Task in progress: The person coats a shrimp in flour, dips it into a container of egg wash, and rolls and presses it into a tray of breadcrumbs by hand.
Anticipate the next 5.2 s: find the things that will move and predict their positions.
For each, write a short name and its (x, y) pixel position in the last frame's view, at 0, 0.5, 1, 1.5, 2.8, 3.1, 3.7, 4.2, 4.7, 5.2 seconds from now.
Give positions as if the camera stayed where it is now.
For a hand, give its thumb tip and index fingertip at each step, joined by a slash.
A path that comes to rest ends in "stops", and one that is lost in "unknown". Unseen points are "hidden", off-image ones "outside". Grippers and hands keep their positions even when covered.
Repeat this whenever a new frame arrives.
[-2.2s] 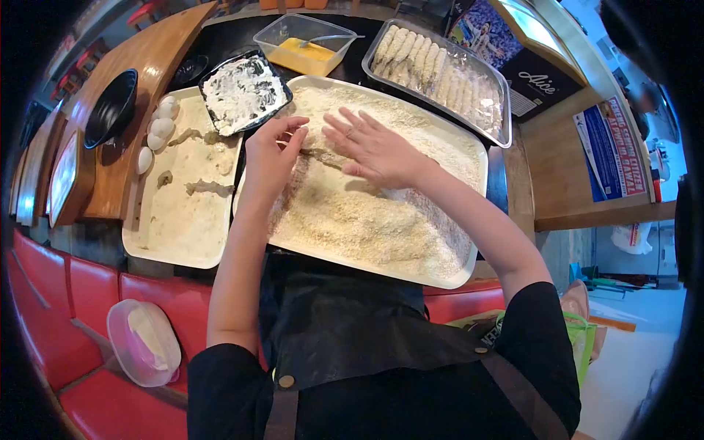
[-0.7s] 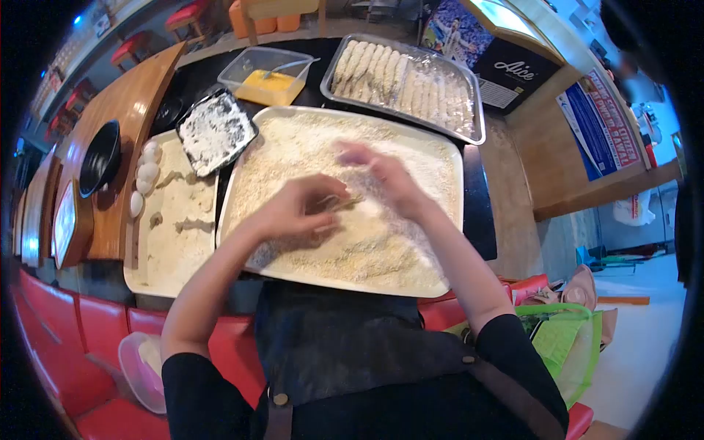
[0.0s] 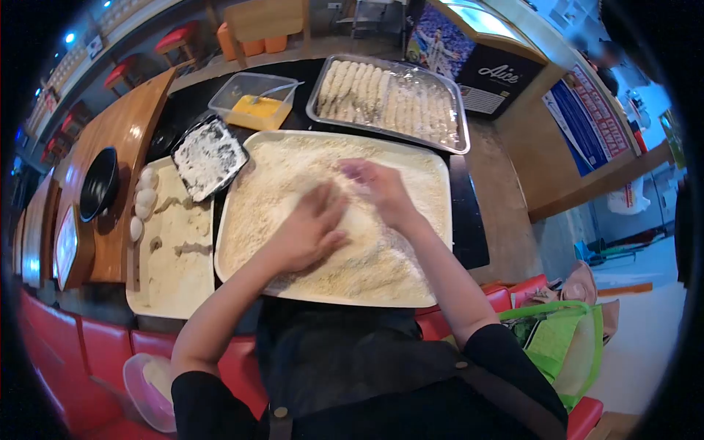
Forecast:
left hand: (337, 231)/(337, 194) (332, 218)/(328, 177) (326, 208)/(318, 167) (336, 215)/(333, 174) (316, 202)/(315, 163) (340, 219)/(339, 180) (332, 211)/(330, 170) (350, 216)/(343, 174) (350, 215)/(341, 174) (339, 205)/(330, 165)
right hand: (360, 165)/(342, 164) (413, 157)/(391, 150) (422, 156)/(404, 145) (425, 156)/(408, 145) (424, 157)/(410, 146) (426, 156)/(410, 145) (430, 154)/(412, 144) (432, 154)/(412, 144) (414, 157)/(405, 151) (409, 159)/(404, 153)

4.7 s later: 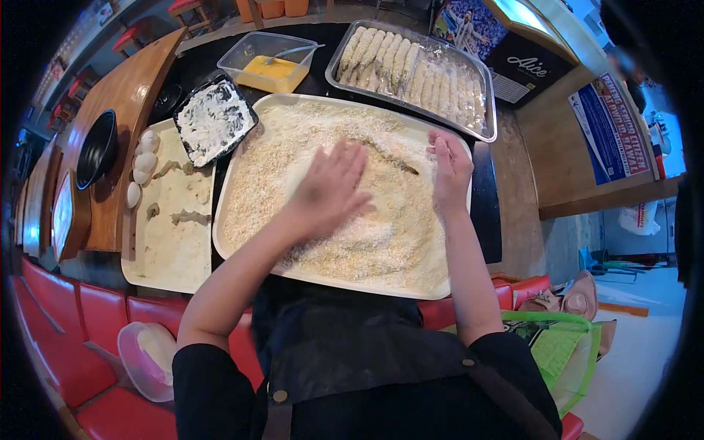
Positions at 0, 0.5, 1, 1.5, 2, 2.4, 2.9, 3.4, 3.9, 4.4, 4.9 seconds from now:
breadcrumb-coated shrimp: hidden hidden hidden hidden (352, 171) (354, 186) (323, 192) (322, 193) (306, 203) (324, 201) (326, 203)
left hand: (364, 193)/(358, 147) (353, 181)/(347, 137) (349, 188)/(348, 145) (352, 192)/(350, 146) (348, 180)/(345, 160) (346, 197)/(348, 180) (278, 228)/(273, 208) (272, 212)/(273, 200) (292, 214)/(292, 199) (299, 199)/(302, 184) (304, 209)/(307, 192)
right hand: (440, 138)/(431, 131) (434, 140)/(429, 133) (435, 140)/(431, 132) (433, 140)/(430, 133) (389, 172)/(386, 151) (365, 196)/(362, 177) (446, 139)/(446, 128) (421, 154)/(423, 140) (323, 208)/(316, 194) (347, 209)/(337, 188) (343, 210)/(339, 191)

